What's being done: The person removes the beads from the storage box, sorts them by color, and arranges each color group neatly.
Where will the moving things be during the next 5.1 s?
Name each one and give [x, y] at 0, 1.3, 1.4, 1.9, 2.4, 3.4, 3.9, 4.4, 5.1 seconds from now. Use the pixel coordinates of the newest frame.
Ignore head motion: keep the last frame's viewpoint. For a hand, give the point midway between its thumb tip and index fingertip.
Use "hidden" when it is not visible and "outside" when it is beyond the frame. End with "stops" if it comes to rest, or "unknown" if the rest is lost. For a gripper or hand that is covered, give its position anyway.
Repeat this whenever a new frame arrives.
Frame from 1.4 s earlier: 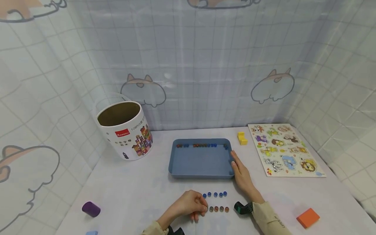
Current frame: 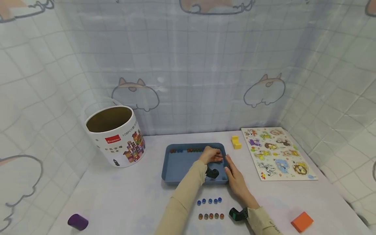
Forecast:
blue glass bead: hidden hidden hidden [201, 160] [193, 197] [195, 203] stops
red-brown glass bead: [219, 152] [219, 152] [219, 152] [219, 152] [219, 152] [219, 152] [220, 154] [222, 156] [198, 178]
left hand: [215, 152] [217, 155] [215, 154] [198, 159] [189, 199] [206, 154] [215, 152] [217, 153] [194, 181]

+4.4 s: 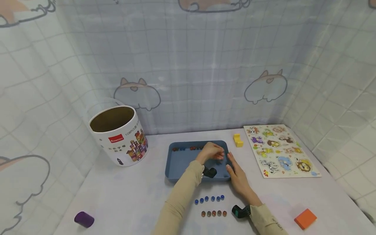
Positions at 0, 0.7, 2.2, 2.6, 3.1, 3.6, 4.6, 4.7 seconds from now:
red-brown glass bead: [223, 154] [200, 176] [196, 212] stops
blue glass bead: [212, 148] [212, 148] [212, 148] [212, 148] [213, 150] [213, 152] [195, 190] [192, 195]
left hand: [219, 151] [197, 179] [195, 174] [203, 148] [209, 147] [209, 151] [191, 192] [188, 197]

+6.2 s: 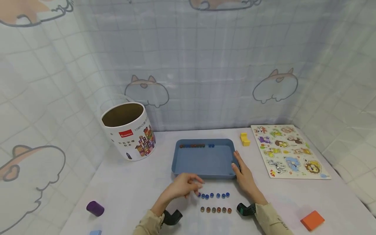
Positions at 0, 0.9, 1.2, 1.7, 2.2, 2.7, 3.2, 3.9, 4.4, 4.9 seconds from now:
blue glass bead: [213, 146] [213, 146] [213, 147] [214, 150] [200, 165] [192, 189] [195, 194] stops
left hand: [198, 186] [207, 144] [209, 146] [210, 149] [195, 167] [187, 190] [192, 193] [201, 142] [205, 143] [204, 148]

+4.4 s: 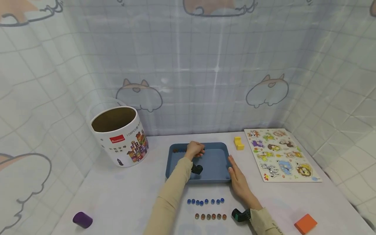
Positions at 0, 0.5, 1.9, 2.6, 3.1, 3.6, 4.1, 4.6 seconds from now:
blue glass bead: [204, 149] [202, 154] [185, 201] stops
left hand: [199, 148] [198, 152] [180, 206] [186, 153] [193, 149] [193, 152] [193, 154] [194, 155]

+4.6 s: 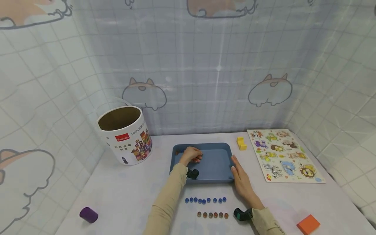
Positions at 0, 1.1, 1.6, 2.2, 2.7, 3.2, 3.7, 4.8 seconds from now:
red-brown glass bead: [201, 155] [192, 205] [194, 213] stops
red-brown glass bead: hidden [198, 150] [198, 150] [198, 150] [198, 150] [200, 152] [199, 153] [189, 213]
left hand: [197, 154] [188, 207] [190, 214] [191, 153] [193, 148] [195, 153] [194, 151] [184, 217]

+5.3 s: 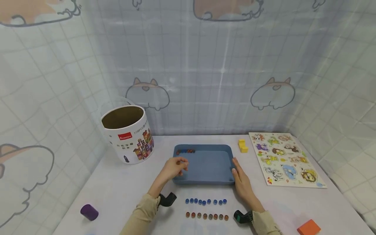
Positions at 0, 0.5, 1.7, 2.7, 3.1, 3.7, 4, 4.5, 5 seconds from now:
red-brown glass bead: hidden hidden hidden hidden [231, 169] [212, 165] [189, 191] [181, 213] [181, 214]
left hand: [184, 164] [189, 150] [201, 149] [228, 175] [227, 170] [208, 167] [185, 194] [178, 217] [186, 187]

